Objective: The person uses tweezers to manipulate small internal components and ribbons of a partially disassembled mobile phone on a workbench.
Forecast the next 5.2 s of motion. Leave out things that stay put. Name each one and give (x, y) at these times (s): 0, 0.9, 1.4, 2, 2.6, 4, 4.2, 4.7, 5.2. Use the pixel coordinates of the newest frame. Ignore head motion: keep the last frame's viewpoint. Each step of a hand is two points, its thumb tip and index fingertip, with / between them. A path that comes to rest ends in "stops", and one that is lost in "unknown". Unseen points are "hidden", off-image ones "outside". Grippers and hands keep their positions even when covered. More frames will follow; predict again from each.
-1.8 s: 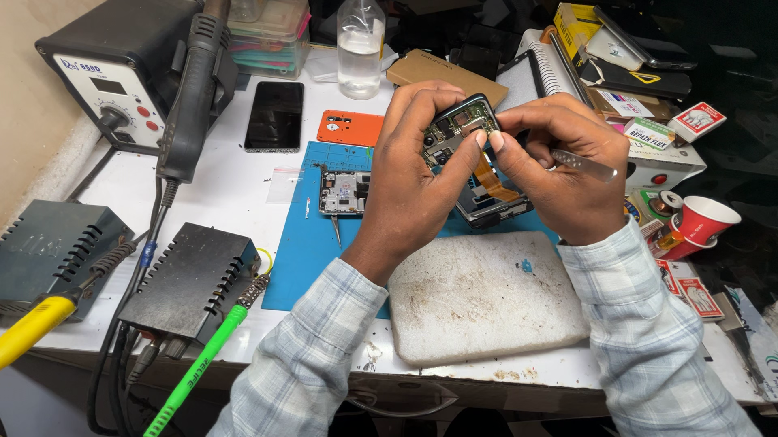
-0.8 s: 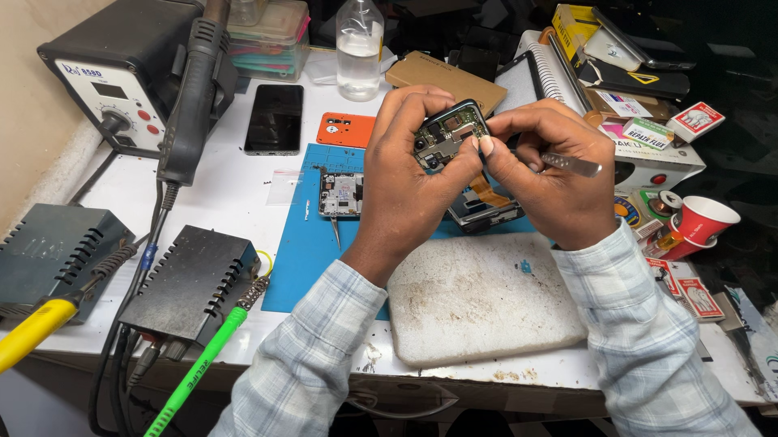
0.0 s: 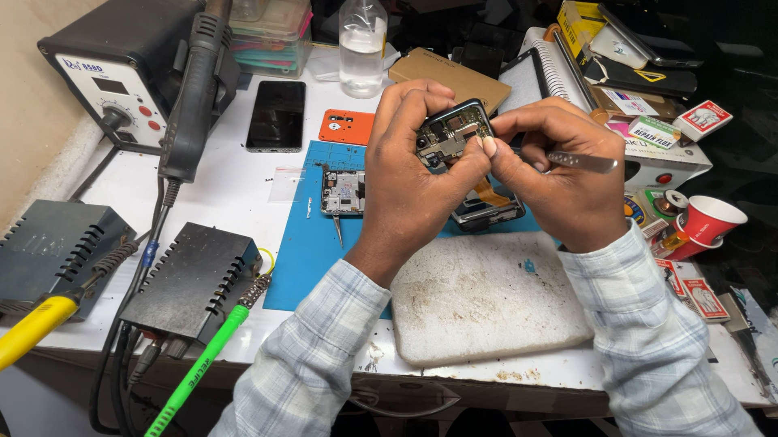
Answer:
metal tweezers with perforated grip: (576, 161) (582, 146) (577, 145) (575, 155) (574, 163) (580, 143) (582, 143) (581, 140) (583, 146)

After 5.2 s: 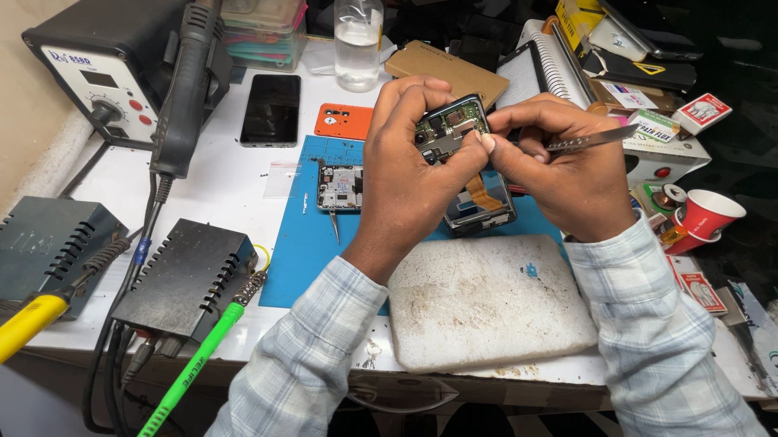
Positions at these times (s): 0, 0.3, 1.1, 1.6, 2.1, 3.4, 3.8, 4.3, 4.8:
opened phone with orange ribbon cable: (466, 168) (467, 168) (471, 167) (472, 168) (476, 174) (496, 186) (501, 195) stops
metal tweezers with perforated grip: (585, 141) (589, 143) (593, 142) (602, 132) (610, 120) (598, 103) (606, 101) stops
dirty white foam pad: (491, 305) (491, 305) (491, 305) (487, 318) (484, 321) (493, 322) stops
left hand: (484, 138)/(460, 114) (486, 142)/(458, 116) (486, 138)/(462, 107) (477, 128)/(457, 93) (475, 129)/(456, 96) (464, 98)/(481, 62) (480, 111)/(494, 66) (484, 116)/(497, 71) (479, 119)/(495, 75)
right hand: (488, 145)/(486, 124) (489, 146)/(488, 123) (490, 145)/(491, 115) (490, 140)/(489, 109) (498, 137)/(490, 107) (520, 132)/(496, 129) (521, 127)/(499, 139) stops

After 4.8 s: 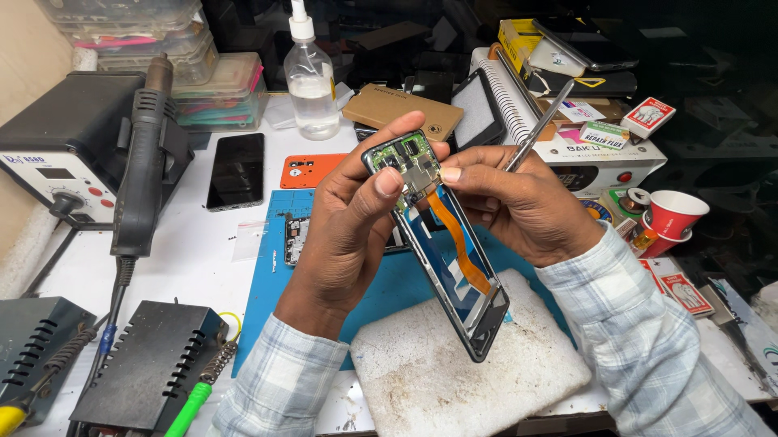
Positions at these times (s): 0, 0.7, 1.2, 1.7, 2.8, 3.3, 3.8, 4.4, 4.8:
opened phone with orange ribbon cable: (440, 240) (441, 236) (430, 220) (415, 194) (417, 199) stops
metal tweezers with perforated grip: (535, 134) (536, 132) (531, 148) (540, 202) (530, 225) (526, 222) stops
left hand: (393, 180)/(416, 126) (395, 168)/(419, 123) (420, 176)/(414, 151) (420, 178)/(398, 158) (417, 184)/(400, 173) (416, 187)/(400, 173) (420, 180)/(403, 171) stops
right hand: (457, 170)/(439, 178) (458, 163)/(439, 170) (444, 173)/(438, 165) (439, 171)/(438, 151) (440, 176)/(438, 157) stops

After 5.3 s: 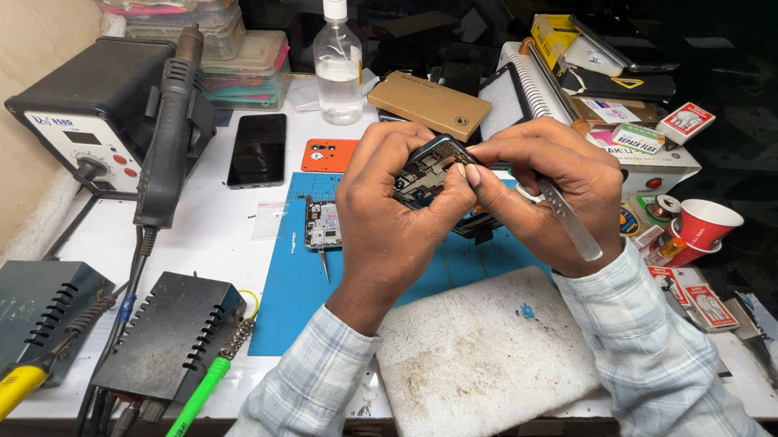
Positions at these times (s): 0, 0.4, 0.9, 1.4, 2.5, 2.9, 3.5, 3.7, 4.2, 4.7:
metal tweezers with perforated grip: (565, 215) (569, 206) (570, 191) (570, 176) (569, 164) (566, 159) (571, 165) (579, 169) (591, 182) (591, 187)

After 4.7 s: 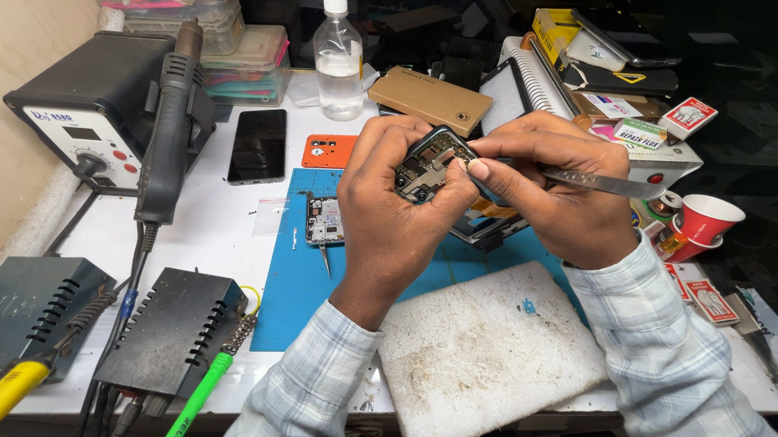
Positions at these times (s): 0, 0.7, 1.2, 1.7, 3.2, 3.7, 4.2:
opened phone with orange ribbon cable: (461, 188) (460, 192) (459, 192) (460, 192) (499, 216) (468, 239) (469, 246)
metal tweezers with perforated grip: (593, 182) (584, 186) (580, 182) (580, 168) (578, 119) (582, 118) (574, 119)
left hand: (461, 167)/(441, 158) (465, 167)/(442, 158) (464, 167)/(445, 153) (461, 167)/(445, 151) (453, 153)/(461, 109) (404, 132)/(459, 104) (407, 134)/(462, 116)
right hand: (478, 168)/(477, 144) (475, 171)/(476, 149) (472, 174)/(473, 152) (472, 170)/(472, 149) (508, 147)/(471, 155) (501, 152)/(475, 177) (496, 161)/(467, 182)

